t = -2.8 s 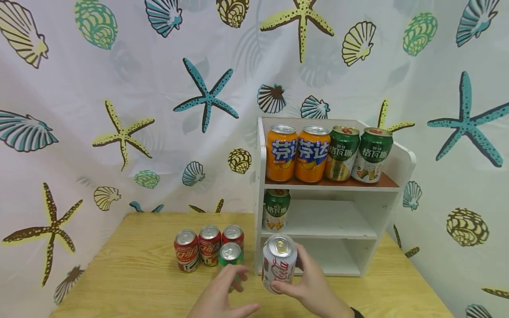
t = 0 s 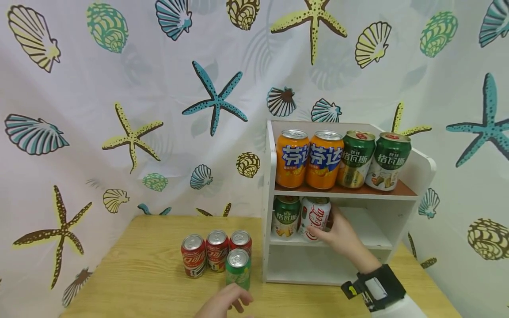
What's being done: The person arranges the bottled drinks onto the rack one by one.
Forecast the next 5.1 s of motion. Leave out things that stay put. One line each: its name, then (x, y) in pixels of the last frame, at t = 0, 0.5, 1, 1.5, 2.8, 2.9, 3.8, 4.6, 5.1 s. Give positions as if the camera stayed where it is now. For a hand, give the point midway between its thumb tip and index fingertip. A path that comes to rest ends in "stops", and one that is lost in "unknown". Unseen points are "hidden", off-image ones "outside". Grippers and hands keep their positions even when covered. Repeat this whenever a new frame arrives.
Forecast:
left hand: (256, 299) (256, 301) (254, 300) (233, 277) (240, 261) stops
right hand: (313, 211) (311, 210) (313, 211) (328, 219) (287, 271) (284, 273) (270, 284) stops

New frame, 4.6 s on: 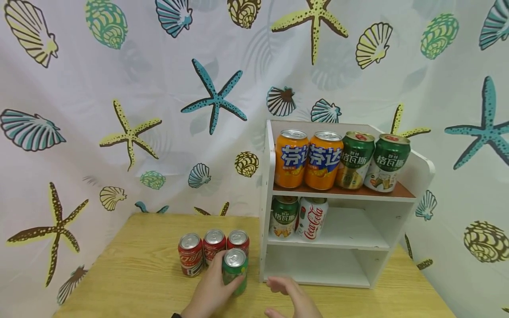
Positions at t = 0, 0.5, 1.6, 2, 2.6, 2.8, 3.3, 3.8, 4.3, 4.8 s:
green Sprite can: (235, 271) (233, 272) (234, 272) (242, 278) (256, 293) (261, 296) (266, 300) (266, 300) (277, 293) (301, 277)
left hand: (240, 259) (239, 259) (241, 260) (247, 264) (263, 278) (267, 282) (270, 287) (268, 287) (269, 280) (261, 284)
right hand: (266, 287) (265, 287) (269, 283) (269, 283) (266, 287) (266, 291) (267, 293) (269, 292) (277, 287) (294, 272)

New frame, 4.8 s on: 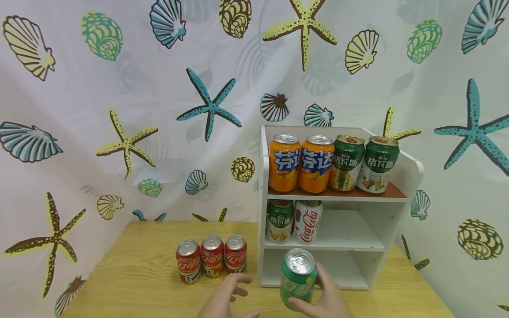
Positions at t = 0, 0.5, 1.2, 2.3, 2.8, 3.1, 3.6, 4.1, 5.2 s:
green Sprite can: (297, 279) (313, 263) (331, 237) (335, 228) (335, 226) (335, 226) (334, 225) stops
left hand: (259, 287) (250, 293) (242, 297) (240, 299) stops
right hand: (291, 274) (306, 255) (326, 233) (332, 225) (331, 225) (332, 223) (330, 220) stops

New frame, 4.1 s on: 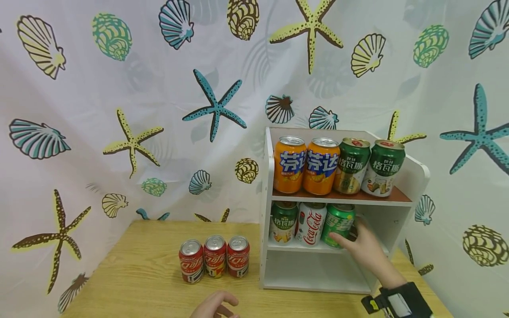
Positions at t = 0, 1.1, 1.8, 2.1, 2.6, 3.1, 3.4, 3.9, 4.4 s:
left hand: (241, 301) (242, 302) (240, 303) (239, 300) (221, 286) (206, 277) (192, 269) (190, 258) (196, 254)
right hand: (334, 221) (333, 220) (334, 220) (341, 220) (337, 235) (297, 258) (281, 267) (262, 283) (251, 293)

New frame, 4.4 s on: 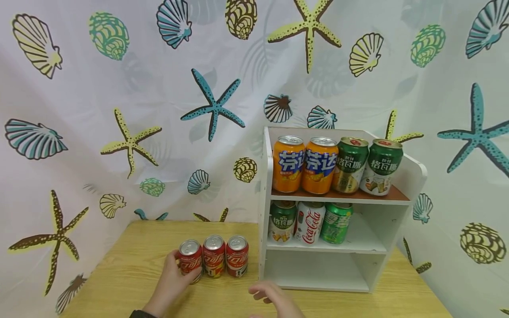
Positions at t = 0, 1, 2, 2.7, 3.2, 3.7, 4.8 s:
red Coca-Cola can: (190, 261) (190, 263) (196, 282) (225, 287) (246, 286) (260, 289) (271, 289)
left hand: (195, 254) (198, 251) (207, 264) (235, 271) (253, 270) (266, 274) (273, 277)
right hand: (251, 292) (253, 291) (277, 267) (275, 268) (268, 275) (262, 283) (268, 280)

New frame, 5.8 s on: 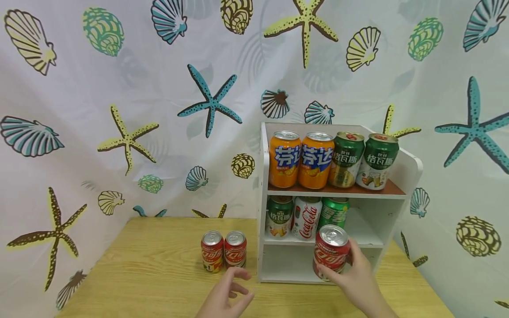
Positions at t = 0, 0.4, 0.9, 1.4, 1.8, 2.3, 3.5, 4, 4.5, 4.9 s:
red Coca-Cola can: (331, 253) (350, 243) (362, 233) (364, 227) (362, 224) (361, 222) stops
left hand: (255, 277) (248, 285) (245, 289) (243, 290) (243, 288) (244, 289) (242, 290) (241, 290) (235, 290) (216, 271)
right hand: (323, 245) (343, 234) (355, 224) (357, 220) (357, 218) (358, 218) (361, 217) (361, 216) (364, 218) (362, 228)

